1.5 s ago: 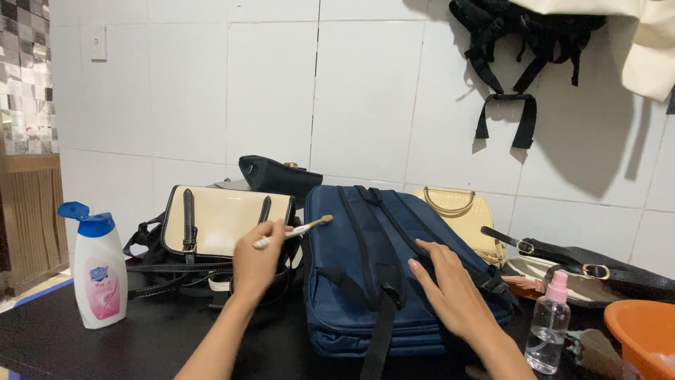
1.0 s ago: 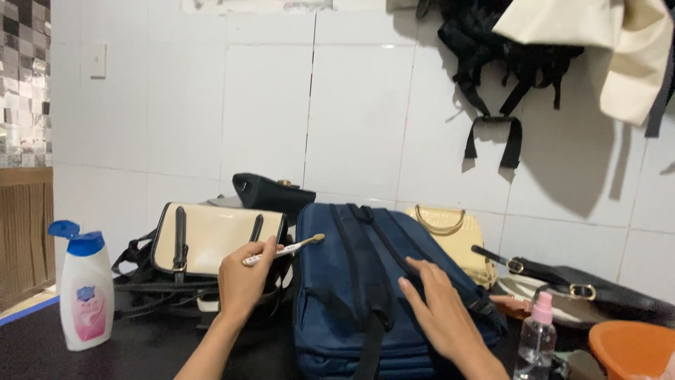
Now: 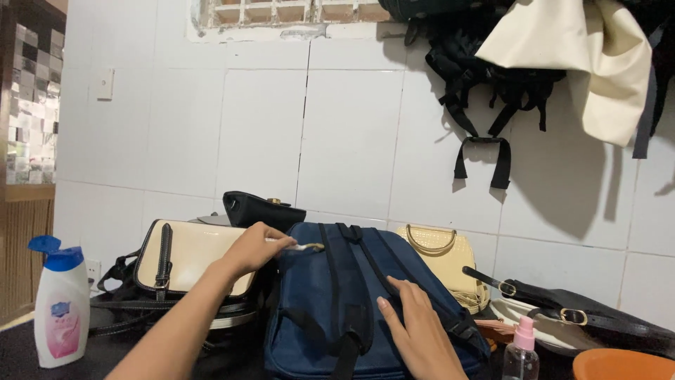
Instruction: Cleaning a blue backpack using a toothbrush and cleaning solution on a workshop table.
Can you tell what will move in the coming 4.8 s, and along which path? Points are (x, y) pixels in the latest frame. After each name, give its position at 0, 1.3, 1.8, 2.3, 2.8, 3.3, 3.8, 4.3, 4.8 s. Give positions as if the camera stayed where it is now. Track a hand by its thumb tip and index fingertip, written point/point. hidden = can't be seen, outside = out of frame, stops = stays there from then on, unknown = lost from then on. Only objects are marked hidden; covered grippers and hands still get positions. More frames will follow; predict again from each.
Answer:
white toothbrush: (292, 246) (271, 256) (295, 255) (287, 299) (314, 290) (315, 275) (297, 272) (297, 277) (315, 293)
left hand: (293, 240)/(296, 248) (271, 257)/(273, 256) (300, 254)/(301, 257) (287, 298)/(290, 304) (309, 289)/(314, 291) (311, 271)/(310, 278) (295, 271)/(298, 276) (293, 279)/(299, 280) (309, 291)/(316, 296)

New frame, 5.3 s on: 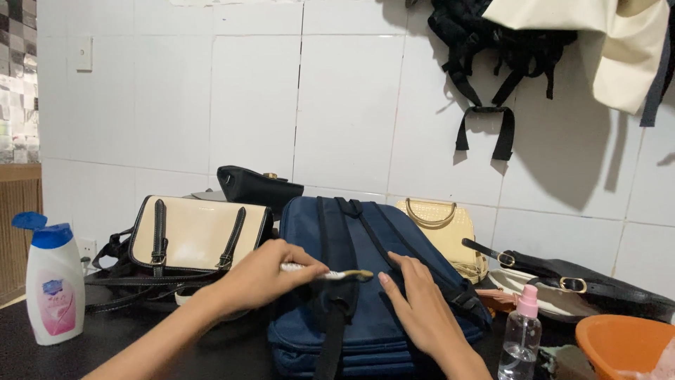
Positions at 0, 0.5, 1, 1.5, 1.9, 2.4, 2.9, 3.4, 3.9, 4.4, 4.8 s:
white toothbrush: (327, 273) (314, 271) (298, 257) (286, 274) (271, 269) (260, 284) (265, 241) (287, 225) (473, 235) (591, 277) outside
left hand: (322, 269)/(324, 274) (308, 263)/(312, 271) (294, 263)/(298, 262) (284, 276)/(293, 277) (265, 275)/(274, 274) (254, 279)/(264, 286) (265, 247)/(269, 244) (286, 225)/(289, 225) (476, 240)/(469, 238) outside outside
right hand: (382, 274)/(388, 254) (383, 275)/(388, 254) (382, 275)/(389, 254) (381, 277)/(387, 257) (379, 277)/(385, 256) (372, 278)/(379, 257) (368, 280)/(377, 258) (370, 278)/(379, 255) (382, 287)/(387, 252) (386, 281)/(392, 258) (383, 280)/(389, 255)

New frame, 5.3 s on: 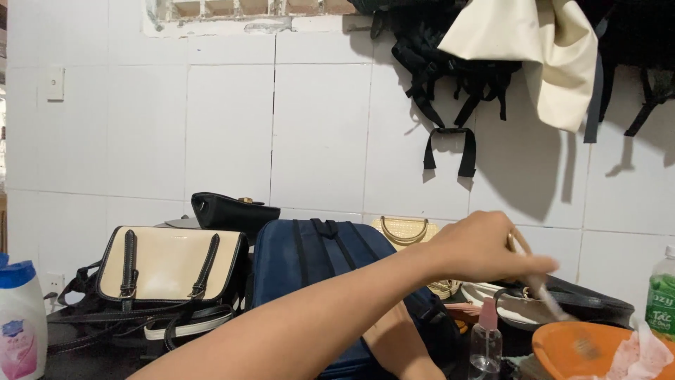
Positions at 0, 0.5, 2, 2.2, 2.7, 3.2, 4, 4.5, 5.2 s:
white toothbrush: (541, 287) (398, 194) (261, 229) (262, 232) (259, 233) (252, 231) (245, 234) (259, 243) (267, 234)
left hand: (558, 268)/(535, 288) (394, 179)/(388, 192) (258, 233)/(263, 229) (254, 234)/(261, 229) (255, 237)/(261, 231) (240, 232)/(251, 229) (219, 246)/(243, 234) (239, 245)/(256, 242) (250, 244)/(265, 241)
right hand: (352, 359)/(358, 334) (344, 295)/(355, 272) (347, 297)/(357, 276) stops

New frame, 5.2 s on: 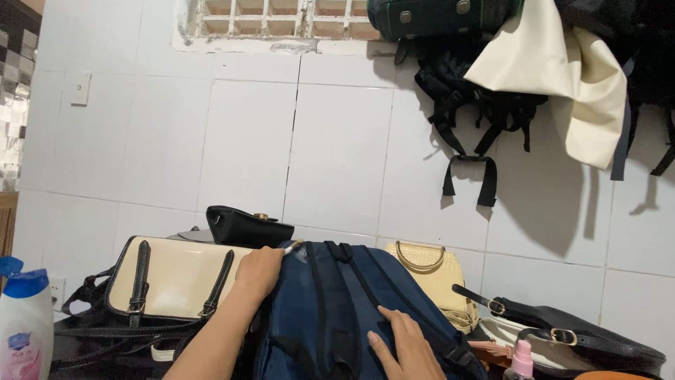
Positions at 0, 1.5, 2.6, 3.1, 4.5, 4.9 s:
white toothbrush: (284, 251) (272, 256) (269, 281) (271, 265) (259, 309) (267, 268)
left hand: (266, 261)/(280, 259) (251, 270)/(264, 257) (245, 282)/(265, 279) (233, 273)/(264, 266) (214, 316)/(248, 308) (229, 273)/(257, 268)

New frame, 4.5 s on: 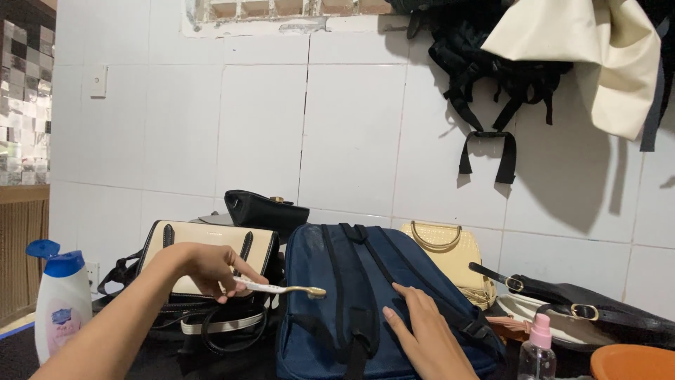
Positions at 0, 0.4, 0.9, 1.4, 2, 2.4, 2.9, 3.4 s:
white toothbrush: (277, 289) (283, 250) (305, 236) (298, 236) (278, 251) (276, 284) (274, 283) (288, 247)
left hand: (235, 296)/(267, 288) (246, 256)/(274, 250) (295, 243)/(302, 235) (289, 245)/(292, 238) (265, 261)/(274, 253) (251, 298)/(271, 288) (248, 291)/(265, 285) (274, 254)/(284, 247)

